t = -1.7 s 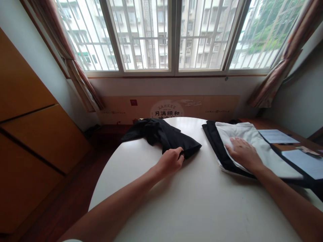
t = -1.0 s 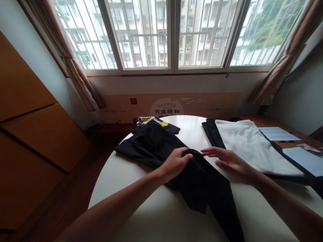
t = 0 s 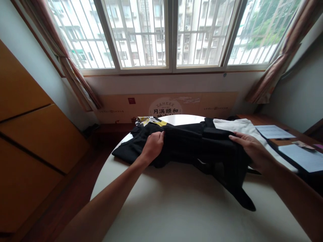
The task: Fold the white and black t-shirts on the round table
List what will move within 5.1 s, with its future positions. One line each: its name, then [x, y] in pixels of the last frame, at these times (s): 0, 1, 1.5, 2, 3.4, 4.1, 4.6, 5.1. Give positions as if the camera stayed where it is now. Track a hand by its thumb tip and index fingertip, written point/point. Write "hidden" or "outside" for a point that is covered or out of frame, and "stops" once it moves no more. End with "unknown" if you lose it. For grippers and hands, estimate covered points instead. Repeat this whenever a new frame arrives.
black Nike t-shirt: [194, 148] [226, 164] [220, 161] [235, 166] [228, 169] [205, 176] [200, 181] [198, 185]
left hand: [165, 132]/[162, 143] [178, 161]/[181, 155] unknown
right hand: [225, 138]/[223, 135] [250, 131]/[245, 133] [246, 132]/[244, 136] [252, 137]/[256, 135] unknown

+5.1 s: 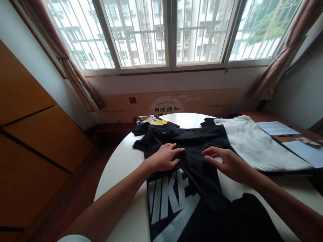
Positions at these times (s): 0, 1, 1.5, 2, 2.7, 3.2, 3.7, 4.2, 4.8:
black Nike t-shirt: [197, 182] [194, 183] [203, 178] [200, 180] [196, 181] [196, 181] [196, 183] stops
left hand: [178, 161]/[184, 149] [146, 134]/[151, 127] [141, 129]/[141, 129] [170, 144]/[169, 135] [176, 156]/[170, 139] [171, 148]/[169, 139] [164, 143]/[164, 140] [168, 150]/[169, 140] [168, 149]/[169, 140]
right hand: [204, 160]/[202, 158] [232, 135]/[232, 134] [255, 134]/[258, 129] [240, 134]/[247, 127] [211, 157]/[209, 145] [210, 158]/[208, 145] [209, 159]/[206, 151] [211, 155]/[209, 158] [211, 155]/[208, 155]

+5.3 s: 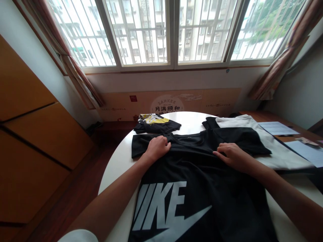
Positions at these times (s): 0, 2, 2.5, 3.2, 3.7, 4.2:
black Nike t-shirt: [201, 185] [196, 174] [196, 173] [195, 170] stops
left hand: [169, 143]/[166, 146] [134, 236]/[140, 221] [128, 237]/outside [142, 136]/[141, 132] [132, 123]/[130, 121] [177, 126]/[176, 122]

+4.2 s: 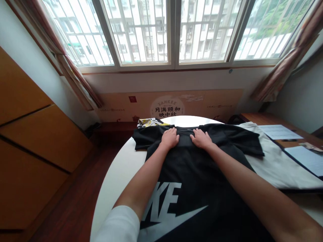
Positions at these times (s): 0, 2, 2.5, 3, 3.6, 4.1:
right hand: [191, 134]/[193, 130] outside [174, 213]/[170, 184] [179, 236]/[167, 205] [221, 132]/[224, 127] [187, 139]/[189, 132]

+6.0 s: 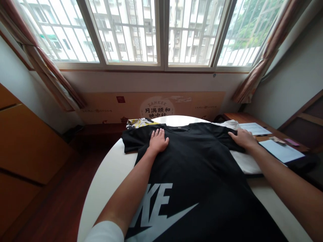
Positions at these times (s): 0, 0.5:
right hand: [229, 132]/[235, 131] [199, 124]/[199, 120]

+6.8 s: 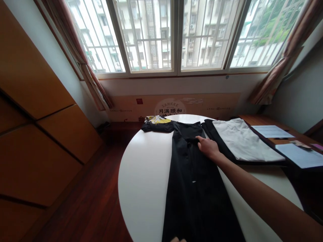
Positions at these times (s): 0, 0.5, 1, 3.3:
black Nike t-shirt: [194, 178] [194, 172] [193, 168] [190, 159]
right hand: [199, 143]/[197, 138] [202, 132]/[202, 135] [195, 125]/[197, 125] [206, 189]/[196, 171]

